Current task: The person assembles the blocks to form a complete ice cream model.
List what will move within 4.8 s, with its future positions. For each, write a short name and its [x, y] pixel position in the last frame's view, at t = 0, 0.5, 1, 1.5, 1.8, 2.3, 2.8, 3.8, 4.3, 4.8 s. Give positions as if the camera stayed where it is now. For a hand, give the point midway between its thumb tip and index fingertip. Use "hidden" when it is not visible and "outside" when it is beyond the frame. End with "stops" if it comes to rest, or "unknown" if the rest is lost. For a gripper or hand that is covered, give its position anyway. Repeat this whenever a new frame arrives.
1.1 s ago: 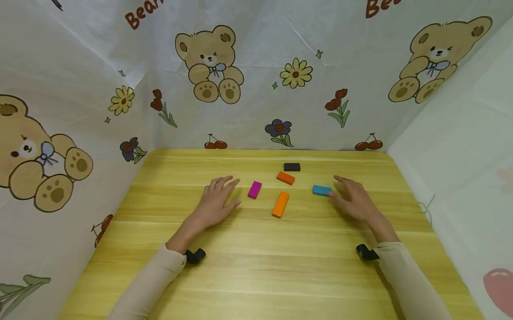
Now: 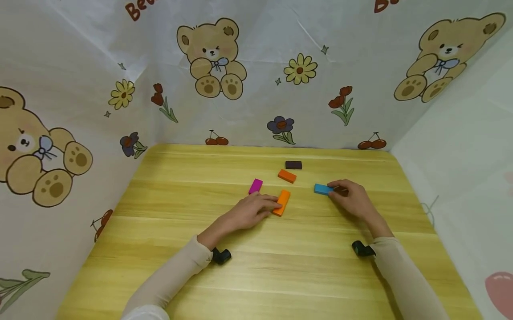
long orange block: [282, 203] [282, 203] [284, 208] [283, 211] [284, 211] [284, 213] [284, 216] stops
blue block: [323, 189] [323, 189] [319, 188] [316, 188] [314, 189] [308, 189] [299, 189] [285, 189] stops
left hand: [280, 211] [281, 210] [282, 217] [281, 221] [282, 223] [282, 224] [284, 229] [286, 210] [286, 188] [285, 188]
right hand: [333, 189] [333, 189] [329, 189] [326, 189] [323, 188] [317, 188] [306, 189] [292, 189] stops

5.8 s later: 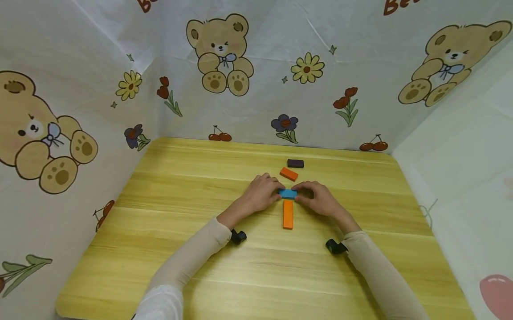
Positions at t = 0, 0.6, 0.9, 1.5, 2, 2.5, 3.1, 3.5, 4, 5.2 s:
short dark orange block: [289, 173] [289, 173] [289, 173] [289, 173] [289, 174] [288, 174] [288, 176] [288, 177] [288, 180] [288, 185]
left hand: [287, 194] [287, 197] [287, 199] [291, 213] [291, 218] stops
right hand: [297, 194] [297, 198] [297, 200] [303, 181] [298, 174] [298, 174] [297, 175] [297, 176] [297, 178] [297, 184]

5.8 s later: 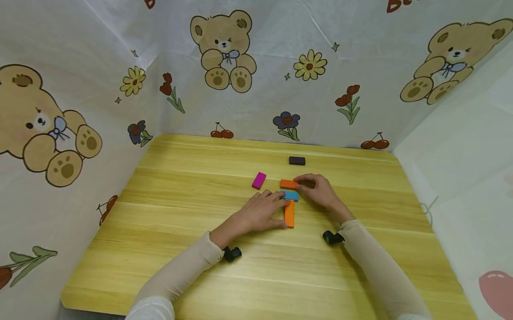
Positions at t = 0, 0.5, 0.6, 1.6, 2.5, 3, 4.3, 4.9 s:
right hand: [299, 184] [298, 186] [298, 186] [299, 185] [308, 158] [307, 159] [305, 163] [304, 165]

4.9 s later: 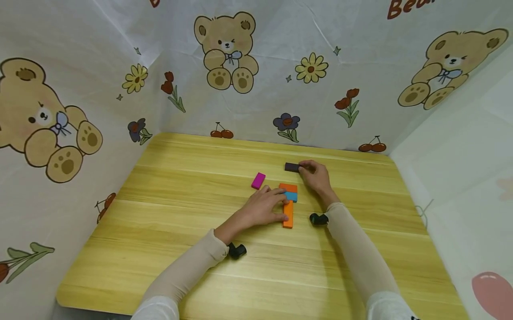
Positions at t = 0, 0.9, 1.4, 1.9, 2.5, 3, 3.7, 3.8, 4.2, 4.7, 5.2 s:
dark brown block: [293, 167] [292, 170] [290, 171] [289, 174] [289, 176] [289, 178] stops
right hand: [304, 166] [302, 169] [301, 170] [300, 172] [300, 175] [299, 177] [298, 179] [298, 180] [298, 180] [294, 195] [293, 198]

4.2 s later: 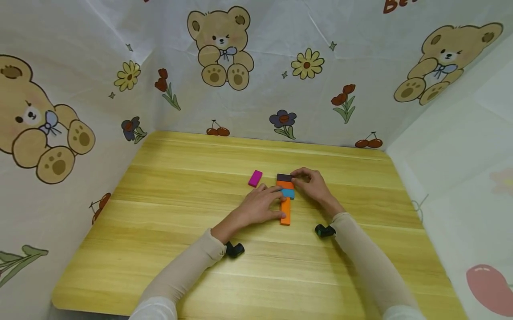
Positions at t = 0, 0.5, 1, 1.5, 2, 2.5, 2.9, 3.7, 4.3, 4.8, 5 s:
magenta block: [256, 179] [256, 179] [256, 179] [257, 178] [258, 177] [256, 173] [256, 170] [255, 161] [259, 161] [264, 161] [266, 161]
left hand: [288, 210] [288, 210] [288, 206] [256, 182] [253, 177] [254, 171] [254, 168] [253, 160] [257, 159] [262, 159] [264, 159]
right hand: [295, 178] [291, 192] [290, 196] stops

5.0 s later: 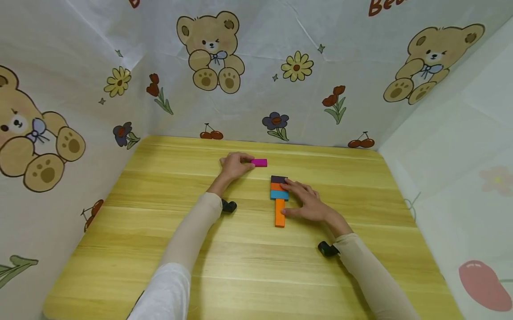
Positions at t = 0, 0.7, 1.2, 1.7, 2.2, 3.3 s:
magenta block: [259, 163] [268, 163] [276, 163] [278, 162] [279, 163] [280, 171]
left hand: [258, 161] [266, 161] [275, 161] [277, 157] [278, 159] [279, 167]

